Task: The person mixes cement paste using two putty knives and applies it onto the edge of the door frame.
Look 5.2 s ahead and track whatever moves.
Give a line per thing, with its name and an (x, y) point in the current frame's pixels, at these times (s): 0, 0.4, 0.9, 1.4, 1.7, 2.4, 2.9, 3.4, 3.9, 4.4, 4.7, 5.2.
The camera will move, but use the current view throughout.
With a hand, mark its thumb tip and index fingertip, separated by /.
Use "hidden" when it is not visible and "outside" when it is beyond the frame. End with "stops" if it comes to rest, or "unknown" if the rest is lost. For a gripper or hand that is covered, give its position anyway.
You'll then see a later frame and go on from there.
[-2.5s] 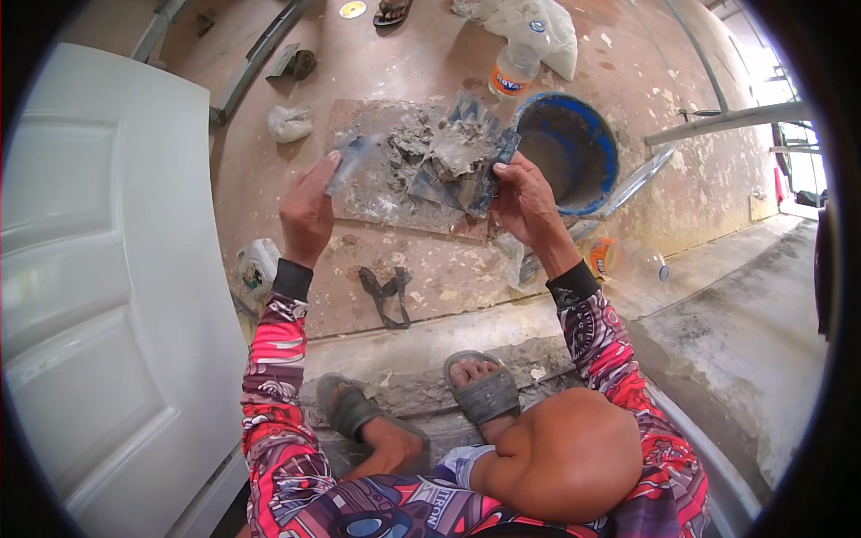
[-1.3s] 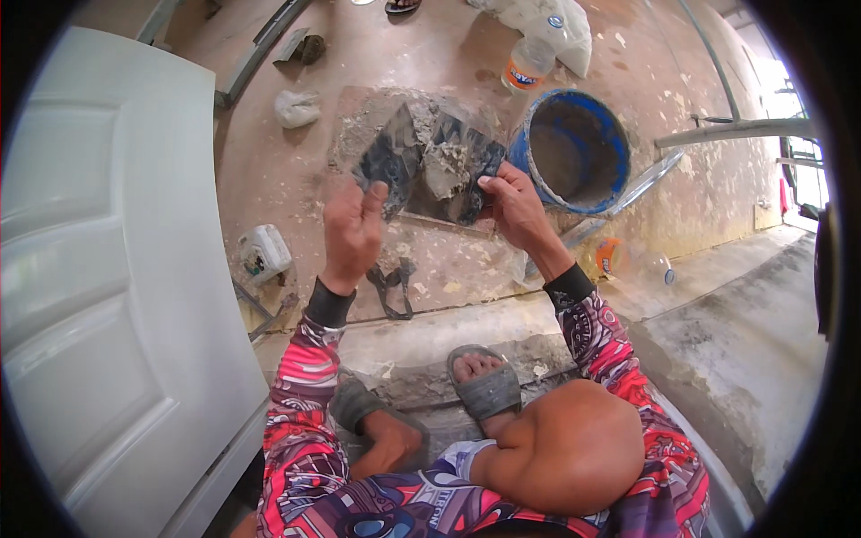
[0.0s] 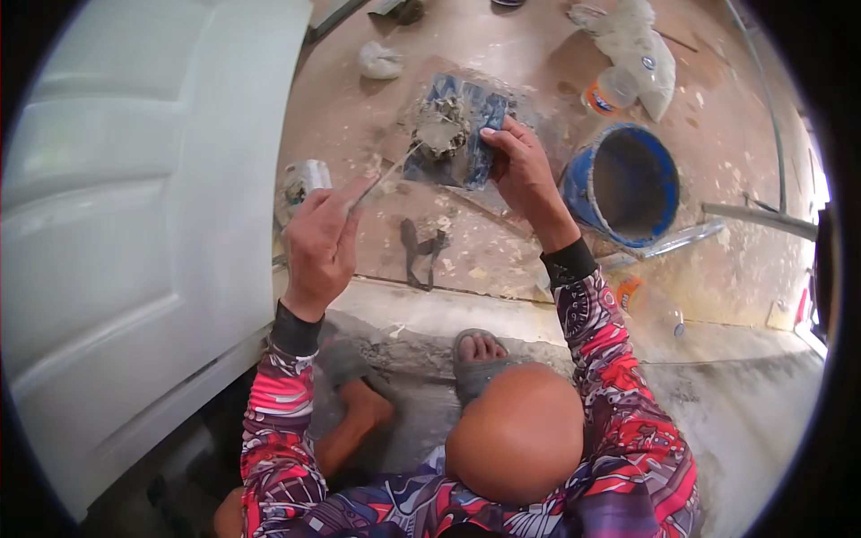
blue steel putty knife: (383, 176) (331, 272) (284, 369) (169, 501) (112, 513) (84, 498) (85, 501) (96, 501) (92, 501) (95, 504) (136, 486) (198, 469)
blue steel putty knife: (457, 132) (368, 200) (310, 243) (229, 323) (193, 411) (202, 428) (203, 435) (206, 433) (210, 433) (207, 433) (210, 425) (208, 399)
left hand: (349, 208)/(358, 178) (307, 290)/(323, 262) (276, 376)/(274, 352) (188, 506)/(174, 505) (128, 506)/(119, 518) (91, 488)/(83, 496) (90, 493)/(84, 500) (112, 494)/(107, 500) (97, 495)/(95, 494) (110, 495)/(100, 504) (160, 488)/(153, 490) (209, 474)/(192, 476)
right hand: (486, 129)/(476, 125) (393, 190)/(376, 188) (334, 239)/(324, 233) (224, 322)/(212, 306) (182, 430)/(176, 398) (194, 449)/(181, 415) (195, 457)/(180, 422) (202, 453)/(187, 424) (208, 455)/(191, 424) (204, 455)/(188, 422) (206, 439)/(195, 414) (201, 397)/(198, 387)

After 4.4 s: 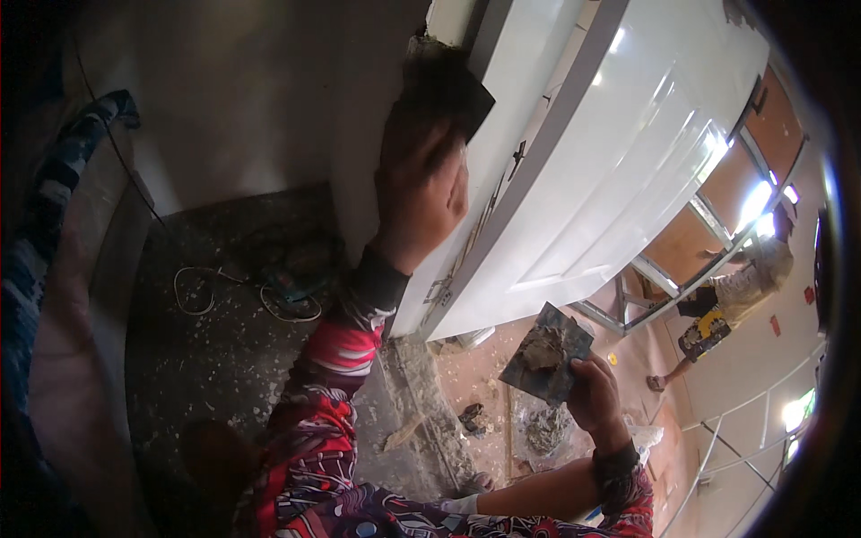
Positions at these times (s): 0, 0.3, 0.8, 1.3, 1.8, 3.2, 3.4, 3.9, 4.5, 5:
blue steel putty knife: (449, 97) (405, 192) (473, 328) (476, 372) (436, 337) (415, 137) (420, 117) (438, 122) (403, 293) (477, 357)
blue steel putty knife: (546, 354) (526, 349) (503, 336) (506, 358) (516, 344) (507, 341) (505, 341) (507, 341) (502, 338) (506, 345)
left hand: (458, 156)/(467, 127) (396, 238)/(397, 223) (432, 330)/(458, 316) (444, 361)/(474, 364) (418, 331)/(429, 319) (407, 176)/(400, 171) (415, 158)/(416, 146) (456, 170)/(458, 152) (401, 313)/(396, 290) (431, 356)/(471, 346)
right hand: (577, 363)/(562, 344) (553, 356)/(540, 340) (530, 339)/(520, 331) (528, 353)/(522, 353) (537, 349)/(530, 343) (534, 347)/(523, 337) (531, 346)/(521, 337) (530, 348)/(523, 342) (525, 352)/(523, 344) (530, 345)/(519, 343)

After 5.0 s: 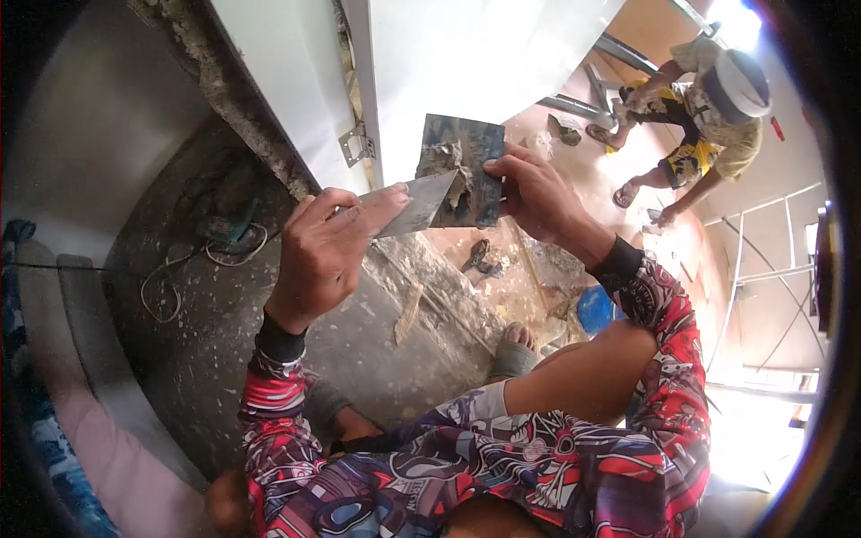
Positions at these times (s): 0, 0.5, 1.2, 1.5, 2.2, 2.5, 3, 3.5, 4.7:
blue steel putty knife: (414, 206) (433, 216) (175, 129) (171, 51) (189, 27) (196, 41) (185, 20) (167, 45) (155, 54)
left hand: (356, 232)/(395, 195) (394, 235)/(416, 215) (198, 176)/(203, 165) (189, 83)/(155, 60) (231, 54)/(216, 31) (214, 79)/(220, 89) (221, 39)/(226, 48) (196, 82)/(200, 95) (177, 77)/(190, 93)
right hand: (493, 160)/(478, 163) (489, 165)/(474, 172) (505, 172)/(489, 168) (505, 174)/(493, 169) (503, 169)/(490, 160) (498, 170)/(484, 162) stops

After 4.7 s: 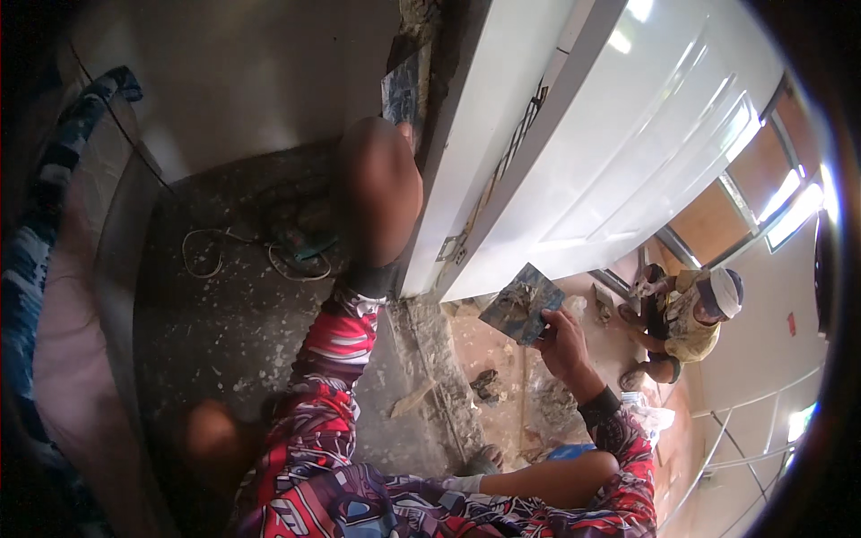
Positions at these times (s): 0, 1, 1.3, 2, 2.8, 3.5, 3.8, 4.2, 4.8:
blue steel putty knife: (401, 94) (463, 68) (448, 128) (425, 209) (434, 254) (505, 313) (493, 338) (491, 304) (512, 351)
blue steel putty knife: (522, 304) (526, 306) (525, 306) (526, 305) (494, 309) (539, 314) (552, 323) (555, 333) (542, 346)
left hand: (408, 128)/(402, 142) (420, 74)/(437, 44) (374, 141)/(417, 108) (378, 213)/(419, 188) (424, 284)/(428, 277) (474, 317)/(506, 294) (454, 328)/(483, 312) (468, 315)/(476, 304) (489, 345)/(515, 349)
right hand: (547, 311)/(538, 300) (550, 315)/(541, 304) (550, 313)/(540, 303) (551, 313)/(540, 303) (521, 317)/(511, 309) (552, 324)/(545, 310) (569, 335)/(564, 327) (577, 336)/(572, 332) (556, 356)/(555, 346)

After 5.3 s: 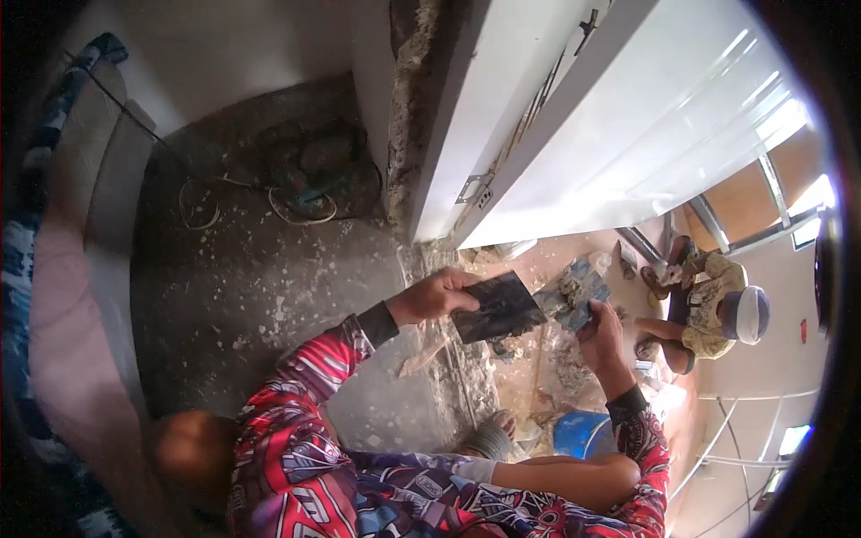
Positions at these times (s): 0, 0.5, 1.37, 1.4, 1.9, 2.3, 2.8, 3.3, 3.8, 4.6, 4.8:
blue steel putty knife: (495, 308) (429, 235) (498, 276) (501, 282) (513, 301) (533, 325) (443, 217) (407, 131) (426, 130) (416, 132) (418, 120)
blue steel putty knife: (573, 296) (568, 282) (620, 273) (623, 274) (595, 289) (587, 289) (573, 310) (567, 308) stops
left hand: (478, 305)/(498, 294) (405, 249)/(423, 223) (483, 281)/(495, 266) (483, 279)/(494, 264) (500, 295)/(515, 285) (523, 319)/(535, 310) (418, 232)/(423, 205) (407, 173)/(402, 158) (435, 173)/(434, 139) (422, 178)/(422, 156) (426, 156)/(425, 131)
right hand: (593, 302)/(585, 295) (591, 292)/(577, 289) (641, 299)/(636, 294) (643, 298)/(639, 293) (618, 293)/(609, 292) (594, 289)/(587, 291) (597, 313)/(588, 306) (590, 314)/(582, 303) stops

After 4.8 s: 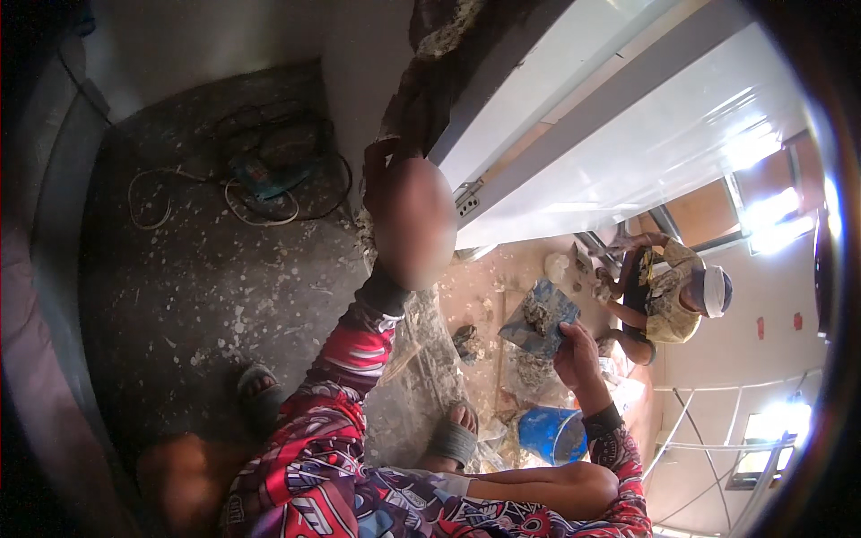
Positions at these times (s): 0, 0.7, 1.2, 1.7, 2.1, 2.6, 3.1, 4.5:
blue steel putty knife: (417, 124) (397, 206) (508, 280) (507, 303) (498, 330) (397, 163) (449, 103) (457, 69)
blue steel putty knife: (540, 319) (535, 307) (547, 289) (531, 298) (540, 291) (534, 304) stops
left hand: (421, 164)/(425, 137) (397, 242)/(397, 234) (478, 288)/(497, 270) (491, 312)/(506, 296) (495, 327)/(505, 322) (384, 204)/(381, 197) (447, 143)/(455, 95) (441, 114)/(440, 110)
right hand: (565, 324)/(554, 312) (562, 319)/(553, 309) (572, 296)/(560, 287) (552, 297)/(538, 296) (552, 293)/(541, 295) (560, 306)/(554, 307) stops

